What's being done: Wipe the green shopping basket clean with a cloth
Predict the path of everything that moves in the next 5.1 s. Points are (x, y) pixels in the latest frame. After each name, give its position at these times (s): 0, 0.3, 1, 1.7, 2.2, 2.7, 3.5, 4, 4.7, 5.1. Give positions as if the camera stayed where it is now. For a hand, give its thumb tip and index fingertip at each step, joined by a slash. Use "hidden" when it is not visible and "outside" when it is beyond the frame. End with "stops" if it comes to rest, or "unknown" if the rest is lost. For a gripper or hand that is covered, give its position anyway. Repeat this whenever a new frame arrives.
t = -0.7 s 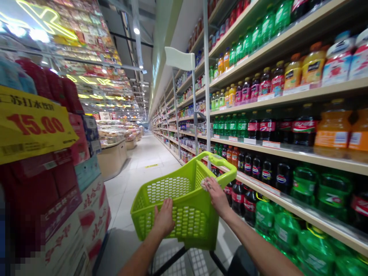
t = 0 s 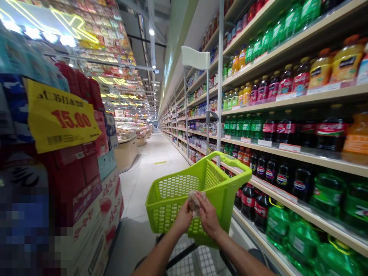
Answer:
green shopping basket cart: (193, 199) (193, 199) (197, 202) (199, 201) (199, 199) (196, 195) (195, 198) (195, 199) (196, 196) (200, 195)
small white cloth: (195, 202) (194, 208) (180, 211) (169, 229) (201, 216) (207, 192) (224, 193) (220, 180) (225, 178) (209, 188)
left hand: (196, 213)/(196, 198) (197, 213)/(204, 215) (153, 220)/(160, 202) (145, 224)/(152, 201) (161, 221)/(168, 201) (175, 215)/(181, 196) (185, 215)/(190, 195) (182, 216)/(188, 196) (175, 218)/(180, 198) (168, 229)/(173, 206)
right hand: (201, 210)/(194, 196) (194, 220)/(193, 202) (180, 218)/(173, 214) (164, 232)/(161, 228) (200, 222)/(193, 219) (210, 203)/(202, 197) (229, 202)/(221, 196) (223, 184)/(216, 181) (230, 185)/(221, 179) (214, 194)/(204, 188)

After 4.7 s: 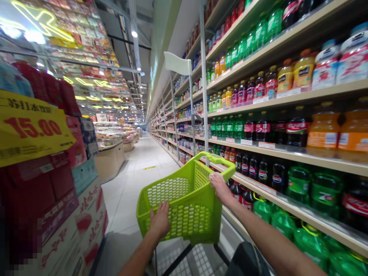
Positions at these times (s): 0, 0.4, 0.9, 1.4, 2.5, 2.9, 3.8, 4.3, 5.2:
green shopping basket cart: (184, 199) (188, 197) (189, 194) (190, 194) (192, 189) (191, 188) (189, 190) stops
small white cloth: (212, 178) (198, 189) (190, 197) (198, 203) (195, 204) (191, 207) (200, 224) (210, 207) (206, 202)
left hand: (163, 224)/(168, 203) (156, 237)/(162, 212) (164, 230)/(170, 214) (168, 227)/(174, 209) (172, 223)/(180, 204) (177, 220)/(183, 204) (179, 224)/(185, 207) unknown
right hand: (217, 185)/(209, 179) (202, 195)/(193, 190) (193, 203)/(184, 199) (201, 212)/(192, 207) (197, 212)/(190, 207) (191, 216)/(186, 214) (200, 230)/(194, 228) (214, 218)/(206, 214) (208, 210)/(200, 204)

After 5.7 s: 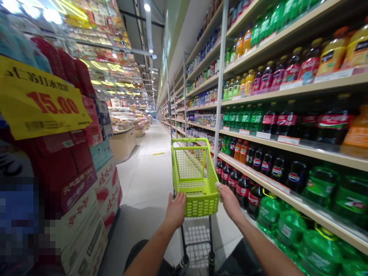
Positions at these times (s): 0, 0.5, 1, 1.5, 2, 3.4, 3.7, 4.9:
small white cloth: (218, 186) (215, 187) (206, 191) (202, 191) (200, 192) (209, 188) (217, 183) (201, 191)
right hand: (218, 193)/(212, 187) (214, 194)/(208, 189) (206, 196)/(201, 191) (203, 198)/(197, 194) (201, 199)/(196, 194) (207, 193)/(203, 187) (218, 191)/(212, 184) (198, 204)/(194, 193)

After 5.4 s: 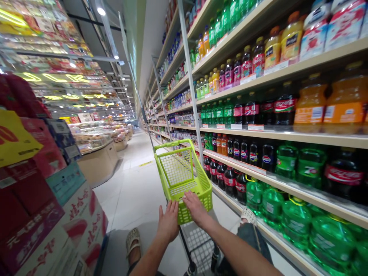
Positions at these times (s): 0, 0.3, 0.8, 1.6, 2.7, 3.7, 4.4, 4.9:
small white cloth: (187, 196) (199, 189) (209, 182) (204, 184) (190, 195) (189, 191) (213, 181) (216, 191)
left hand: (173, 223)/(178, 202) (174, 224)/(177, 202) (175, 223)/(179, 201) (168, 227)/(175, 203) (170, 225)/(177, 203) (172, 210)/(178, 194) (194, 225)/(196, 202) (177, 209)/(185, 190)
right hand: (191, 201)/(184, 196) (204, 194)/(197, 188) (210, 190)/(204, 183) (203, 194)/(196, 188) (193, 201)/(186, 195) (193, 200)/(185, 194) (215, 186)/(208, 182) (218, 202)/(210, 193)

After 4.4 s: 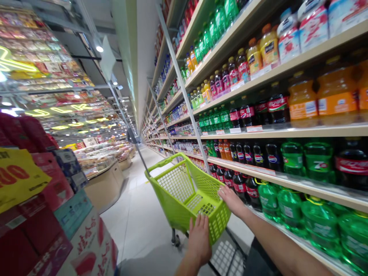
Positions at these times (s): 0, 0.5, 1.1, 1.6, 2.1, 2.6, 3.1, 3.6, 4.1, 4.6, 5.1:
green shopping basket cart: (190, 196) (187, 202) (182, 210) (183, 210) (182, 214) (186, 214) (185, 221) (187, 214) stops
small white cloth: (221, 191) (225, 202) (201, 195) (199, 195) (181, 199) (154, 202) (124, 155) (141, 203) (157, 203) (170, 205) (195, 212)
left hand: (207, 245)/(206, 217) (187, 228)/(193, 205) (160, 224)/(167, 201) (162, 227)/(167, 203) (148, 223)/(153, 202) (124, 238)/(134, 207) (124, 239)/(135, 208) (124, 239)/(135, 208) (123, 237)/(135, 207) (152, 229)/(160, 205) (169, 226)/(175, 206)
right hand: (224, 197)/(216, 193) (230, 214)/(219, 205) (206, 200)/(198, 195) (206, 203)/(197, 196) (190, 208)/(180, 200) (156, 213)/(148, 202) (131, 168)/(120, 163) (142, 214)/(134, 208) (162, 218)/(152, 210) (177, 219)/(167, 213) (201, 221)/(190, 215)

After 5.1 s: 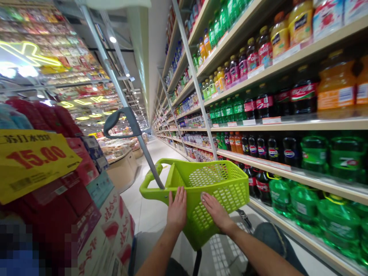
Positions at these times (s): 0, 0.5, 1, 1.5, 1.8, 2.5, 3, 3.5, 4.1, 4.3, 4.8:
green shopping basket cart: (197, 196) (196, 194) (196, 192) (193, 190) (194, 190) (195, 190) (196, 191) (197, 193) stops
small white cloth: (204, 197) (218, 199) (230, 193) (236, 179) (249, 189) (234, 187) (225, 193) (213, 199) (189, 186) (195, 206) (172, 198)
left hand: (180, 206)/(186, 190) (192, 204)/(196, 188) (205, 201)/(208, 185) (214, 199)/(217, 185) (216, 199)/(219, 185) (212, 202)/(215, 187) (207, 206)/(210, 193) (189, 207)/(192, 192) (177, 211)/(181, 196) (172, 217)/(177, 200) (156, 224)/(162, 202)
right hand: (210, 205)/(199, 199) (225, 205)/(214, 198) (236, 202)/(225, 192) (244, 191)/(235, 182) (255, 194)/(245, 186) (242, 197)/(232, 188) (233, 201)/(221, 192) (219, 205)/(208, 196) (200, 198)/(190, 190) (201, 208)/(188, 203) (182, 206)/(170, 199)

